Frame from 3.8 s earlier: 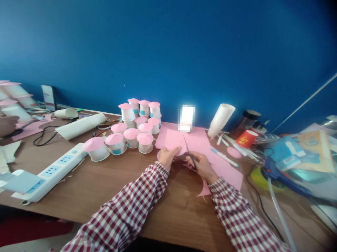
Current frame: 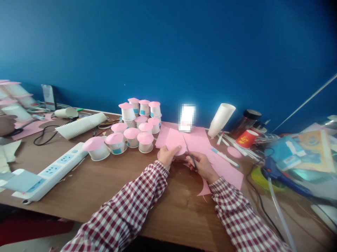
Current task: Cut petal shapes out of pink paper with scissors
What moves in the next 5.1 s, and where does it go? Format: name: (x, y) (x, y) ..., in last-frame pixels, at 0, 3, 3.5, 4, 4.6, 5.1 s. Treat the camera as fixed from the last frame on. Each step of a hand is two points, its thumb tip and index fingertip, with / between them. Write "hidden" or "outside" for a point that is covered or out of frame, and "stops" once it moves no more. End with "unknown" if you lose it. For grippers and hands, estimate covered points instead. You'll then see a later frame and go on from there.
dark-handled scissors: (190, 155) (190, 155) (190, 155) (189, 154) (189, 155) (198, 151)
small pink paper piece: (176, 141) hidden hidden (174, 141) (170, 138) (178, 140)
right hand: (186, 157)/(183, 154) (186, 157)/(183, 154) (186, 157)/(184, 154) (186, 158)/(183, 153) (186, 158)/(184, 154) (195, 150)/(199, 152)

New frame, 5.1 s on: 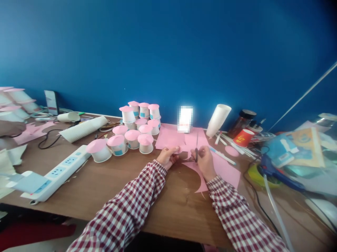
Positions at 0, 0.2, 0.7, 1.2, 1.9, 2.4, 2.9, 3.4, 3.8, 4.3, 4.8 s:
dark-handled scissors: (196, 150) (194, 152) (188, 156) (187, 161) (188, 162) (187, 160) (186, 155) (185, 155) (184, 155) (190, 149) (189, 150)
left hand: (179, 147)/(178, 146) (180, 147)/(179, 146) (182, 149)/(182, 148) (183, 152)/(186, 155) (182, 151)/(185, 154) (181, 149)/(182, 153) (179, 147)/(178, 147) (180, 148)/(179, 148) (180, 147)/(179, 147) (179, 146)/(177, 146) (176, 144)/(175, 145)
right hand: (193, 149)/(197, 152) (191, 151)/(196, 157) (187, 157)/(191, 161) (180, 163)/(183, 161) (180, 163)/(181, 160) (182, 162)/(180, 160) (187, 157)/(187, 156) (184, 160)/(183, 157) (183, 162)/(184, 156) (189, 153)/(189, 147) (188, 153)/(189, 147)

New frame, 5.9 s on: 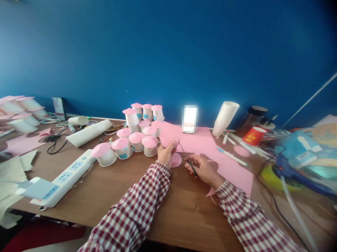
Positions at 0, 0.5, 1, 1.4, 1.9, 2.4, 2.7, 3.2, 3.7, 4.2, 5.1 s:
dark-handled scissors: (187, 159) (187, 159) (187, 159) (188, 157) (190, 156) (192, 155) stops
small pink paper piece: (170, 135) (169, 135) (169, 135) (173, 138) (175, 139) (178, 141) stops
left hand: (176, 140)/(173, 140) (176, 141)/(172, 140) (175, 141)/(171, 140) (182, 144)/(177, 145) (184, 145)/(181, 146) (187, 147)/(183, 148) stops
right hand: (185, 165)/(185, 161) (185, 164)/(184, 161) (185, 166)/(185, 162) (186, 163)/(185, 158) (187, 161)/(186, 156) (189, 159)/(187, 154) stops

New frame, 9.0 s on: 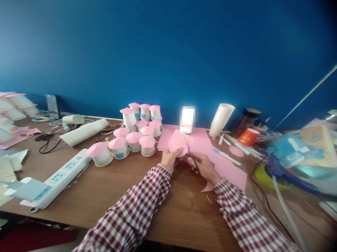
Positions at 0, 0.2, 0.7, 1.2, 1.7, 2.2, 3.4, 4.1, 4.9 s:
dark-handled scissors: (191, 156) (191, 156) (191, 157) (191, 157) (191, 156) (191, 157) (190, 156) (194, 153) (198, 150)
small pink paper piece: (178, 143) (178, 143) (178, 143) (178, 143) (178, 142) (178, 143) (175, 140) (169, 136) (171, 137)
left hand: (184, 147)/(181, 148) (184, 147)/(181, 148) (184, 147)/(180, 149) (183, 147)/(180, 148) (183, 147)/(180, 149) (183, 146)/(180, 149) (182, 146)/(177, 147) (172, 143)/(171, 143) (173, 145)/(171, 145)
right hand: (188, 157)/(185, 155) (188, 158)/(185, 154) (188, 158)/(185, 154) (188, 157)/(185, 155) (188, 158)/(185, 154) (188, 158)/(185, 155) (187, 159)/(185, 155) (190, 157)/(191, 150) (195, 153)/(194, 148)

